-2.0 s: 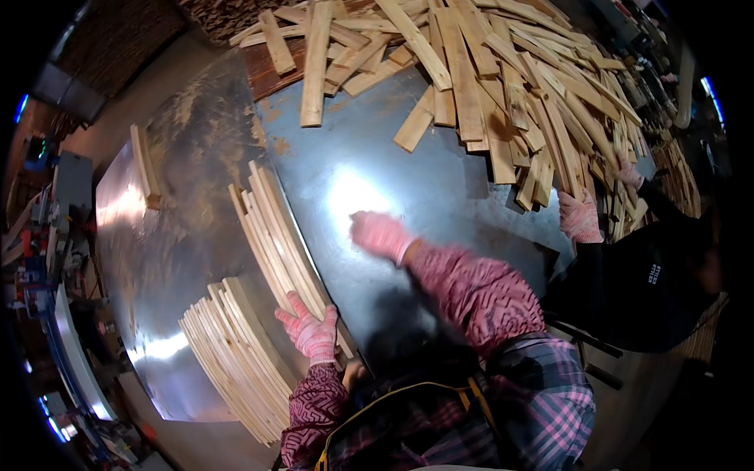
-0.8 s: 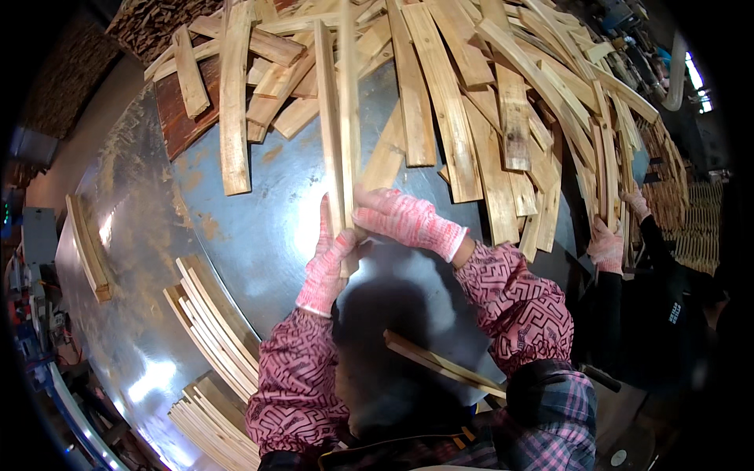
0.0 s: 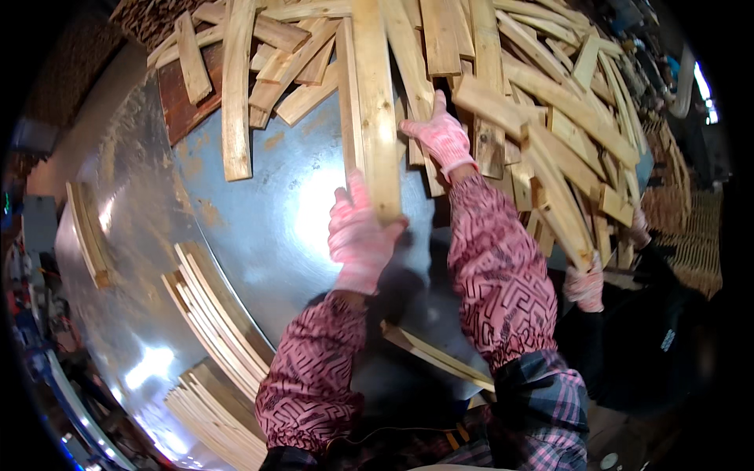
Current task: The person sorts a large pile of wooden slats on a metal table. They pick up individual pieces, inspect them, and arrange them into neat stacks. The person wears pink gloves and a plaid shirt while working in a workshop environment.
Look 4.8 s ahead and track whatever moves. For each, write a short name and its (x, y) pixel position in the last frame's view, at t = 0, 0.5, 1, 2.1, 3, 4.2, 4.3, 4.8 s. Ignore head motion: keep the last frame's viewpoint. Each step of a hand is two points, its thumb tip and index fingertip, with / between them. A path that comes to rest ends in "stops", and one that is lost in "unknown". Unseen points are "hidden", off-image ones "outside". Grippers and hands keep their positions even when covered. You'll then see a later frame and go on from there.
stack of pale wooden slats: (214, 324) (214, 324) (282, 342) (162, 254) (273, 331) (263, 338) stops
small bunch of wooden slats: (370, 106) (330, 180) hidden hidden hidden hidden hidden hidden
small bunch of wooden slats: (412, 77) (376, 243) hidden hidden hidden hidden hidden hidden
bundle of wooden slats: hidden hidden hidden hidden (415, 266) (424, 201) (415, 233) (347, 301)
curved wooden slat: hidden hidden hidden hidden hidden (209, 359) (219, 360) (223, 375)
left hand: (392, 223)/(350, 168) (340, 269)/(321, 207) (295, 387)/(267, 372) (181, 347)/(161, 320) (313, 393)/(309, 394) (240, 389)/(218, 388) (236, 375)/(204, 373) (351, 307)/(322, 293)
right hand: (405, 128)/(444, 98) (421, 265)/(380, 236) (300, 339)/(304, 291) (248, 230)/(242, 195) (306, 330)/(317, 312) (432, 226)/(452, 166) (403, 222)/(413, 191) (346, 264)/(357, 251)

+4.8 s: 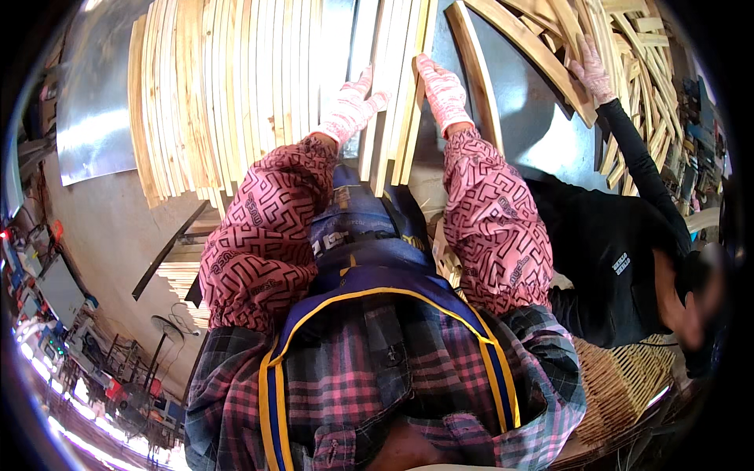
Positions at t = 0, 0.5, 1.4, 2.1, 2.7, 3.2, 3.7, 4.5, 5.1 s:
bundle of wooden slats: (396, 82) (367, 65) (346, 71) (348, 52) (196, 56) outside hidden hidden hidden
curved wooden slat: (191, 94) (205, 69) (210, 86) (286, 68) (135, 110) (140, 81) stops
left hand: (390, 94)/(362, 70) (216, 96)/(177, 88) (235, 87)/(221, 88) (301, 120)/(268, 98) (157, 160)/(138, 151) (355, 9)/outside outside outside (308, 49)/(280, 44)
right hand: (418, 56)/(422, 61) (379, 63)/(391, 52) (328, 45)/(355, 13) (356, 54)/(386, 72) (211, 98)/(233, 65) outside (591, 14)/(615, 48) outside outside

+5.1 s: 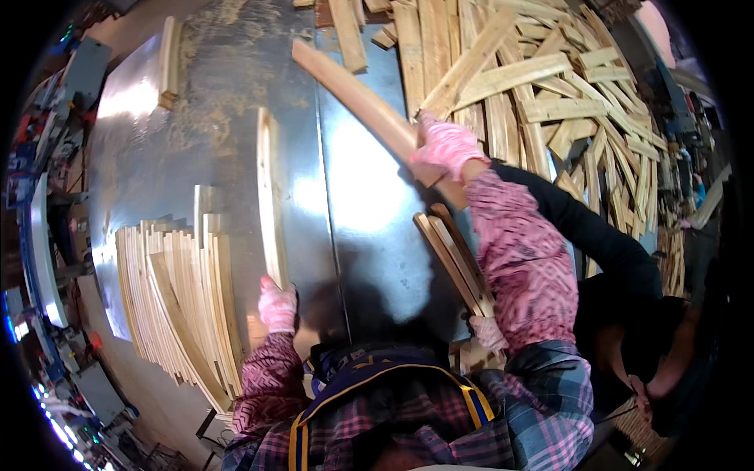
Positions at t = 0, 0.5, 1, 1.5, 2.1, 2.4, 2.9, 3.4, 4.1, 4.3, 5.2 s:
pair of curved wooden slats: (271, 212) (284, 150) stops
wide wooden slat: (375, 118) (275, 119) (218, 62) (223, 58) (223, 58) (223, 58) (223, 58) (223, 58) (223, 58) (223, 58) hidden
wide wooden slat: hidden hidden (409, 40) (409, 25) (378, 28) (276, 36) (228, 48) (230, 60) (230, 60) (230, 60) hidden
bunch of long wooden slats: hidden hidden hidden (490, 91) (500, 102) (484, 97) (502, 129) (503, 133) (503, 148) (491, 117) (479, 47)
flat wooden slat: hidden hidden hidden hidden hidden hidden (475, 83) (484, 69) (442, 133) (413, 120) (223, 59)
left hand: (293, 288)/(271, 285) (326, 190)/(313, 170) (207, 102)/(197, 101) (415, 87)/(400, 57) (374, 63)/(378, 65) (254, 89)/(246, 80) (239, 85)/(234, 58) (458, 133)/(444, 103) (409, 183)/(427, 178) (372, 180)/(394, 164) (225, 102)/(208, 80)
right hand: (421, 145)/(433, 122) (309, 144)/(318, 130) (444, 154)/(452, 134) (488, 116)/(498, 101) (487, 141)/(493, 126) (452, 133)/(498, 111) (497, 155)/(491, 154) (508, 154)/(483, 147) (499, 166)/(488, 165) (483, 128)/(480, 129) (460, 55)/(499, 44)

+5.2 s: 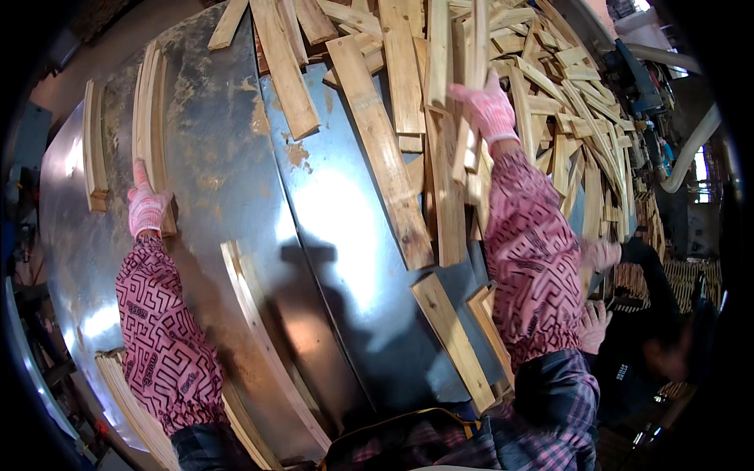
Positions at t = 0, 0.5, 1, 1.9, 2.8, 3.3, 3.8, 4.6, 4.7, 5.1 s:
bunch of long wooden slats: (474, 82) (459, 150) hidden hidden hidden hidden hidden hidden hidden hidden
flat wooden slat: (153, 130) (153, 150) (153, 150) (153, 150) hidden hidden hidden hidden hidden hidden
curved wooden slat: hidden hidden (151, 350) (192, 446) stops
narrow wooden slat: hidden hidden hidden hidden (365, 82) (278, 274) (275, 282) stops
pair of wooden slats: hidden hidden hidden hidden (501, 122) (527, 189) (348, 330) (348, 267) stops
flat wooden slat: hidden hidden hidden hidden hidden hidden (473, 220) (448, 157) (443, 197) (379, 327)
pair of wide wooden slats: hidden hidden hidden hidden hidden hidden hidden (518, 233) (508, 244) (503, 313)
left hand: (167, 188)/(140, 162) (399, 186)/(369, 145) (219, 420)/(196, 397) (317, 396)/(269, 379) (383, 130)/(383, 116) (330, 383)/(289, 365) (346, 369)/(319, 342) (439, 224)/(433, 194) (424, 265)/(430, 233) (374, 400)/(349, 368)
right hand: (454, 96)/(494, 76) (447, 203)/(452, 168) (387, 189)/(408, 139) (386, 293)/(403, 258) (500, 202)/(525, 155) (515, 244)/(502, 228) (416, 340)/(436, 295) (510, 285)/(515, 235) (509, 296)/(496, 257) (522, 323)/(477, 304)

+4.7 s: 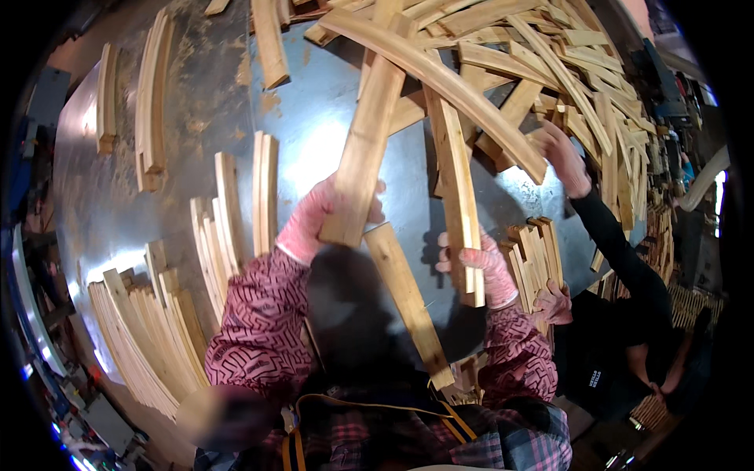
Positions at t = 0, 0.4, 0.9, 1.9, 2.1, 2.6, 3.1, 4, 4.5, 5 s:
flat wooden slat: (370, 132) (304, 258) (168, 325) (158, 343) (158, 343) (158, 343) hidden hidden hidden hidden
pair of wide wooden slats: (457, 194) (427, 262) (375, 316) (323, 269) (323, 258) (298, 199) stops
long curved wooden slats: (442, 80) (442, 80) (442, 80) (390, 154) (358, 82) (343, 63) (204, 75) (192, 72) (181, 106) hidden
pale wooden slat: hidden hidden hidden hidden (406, 39) (406, 39) (372, 5) (222, 60) (349, 84) (336, 203)
wide curved wooden slat: hidden hidden hidden hidden hidden hidden hidden (178, 82) (149, 196) (175, 318)
left hand: (352, 200)/(376, 175) (305, 340)/(290, 305) (206, 371)/(182, 359) (327, 325)/(321, 303) (324, 336)/(325, 305) (371, 175)/(333, 133) (209, 77)/(210, 75) (167, 83)/(164, 94) (134, 191)/(122, 189) (212, 376)/(189, 379)
right hand: (459, 254)/(456, 214) (463, 284)/(420, 256) (411, 340)/(381, 316) (499, 239)/(496, 191) (459, 125)/(453, 91) (351, 108)/(390, 82) (368, 54)/(411, 38) (206, 84)/(229, 84) (325, 111)/(348, 104) (329, 242)/(370, 206)

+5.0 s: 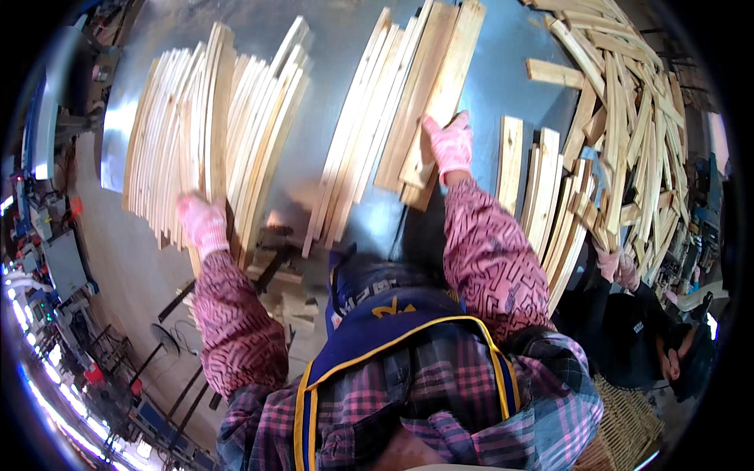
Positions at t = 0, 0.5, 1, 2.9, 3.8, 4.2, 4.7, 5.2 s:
pale wooden slat: (445, 94) (436, 125) (443, 137) hidden hidden hidden hidden hidden
wide curved wooden slat: (217, 130) (224, 178) stops
stack of pale wooden slats: (359, 130) (377, 141) (376, 144) (378, 174) (359, 213) (370, 156) (330, 166) (339, 138)
knotty brown wooden slat: hidden hidden hidden (424, 185) (397, 204) (449, 172) (427, 203) (459, 127)
left hand: (222, 201)/(193, 197) (385, 162)/(353, 112) (387, 160)/(357, 110) (408, 176)/(363, 132) (321, 177)/(317, 168) (392, 166)/(370, 126) (370, 170)/(377, 130) (457, 116)/(463, 117)
right hand: (424, 120)/(467, 115) (417, 113)/(445, 120) (452, 113)/(438, 105) (426, 190)/(416, 182) (386, 184)/(382, 176) (471, 168)/(441, 174) (434, 182)/(432, 171) (415, 265)/(423, 238)

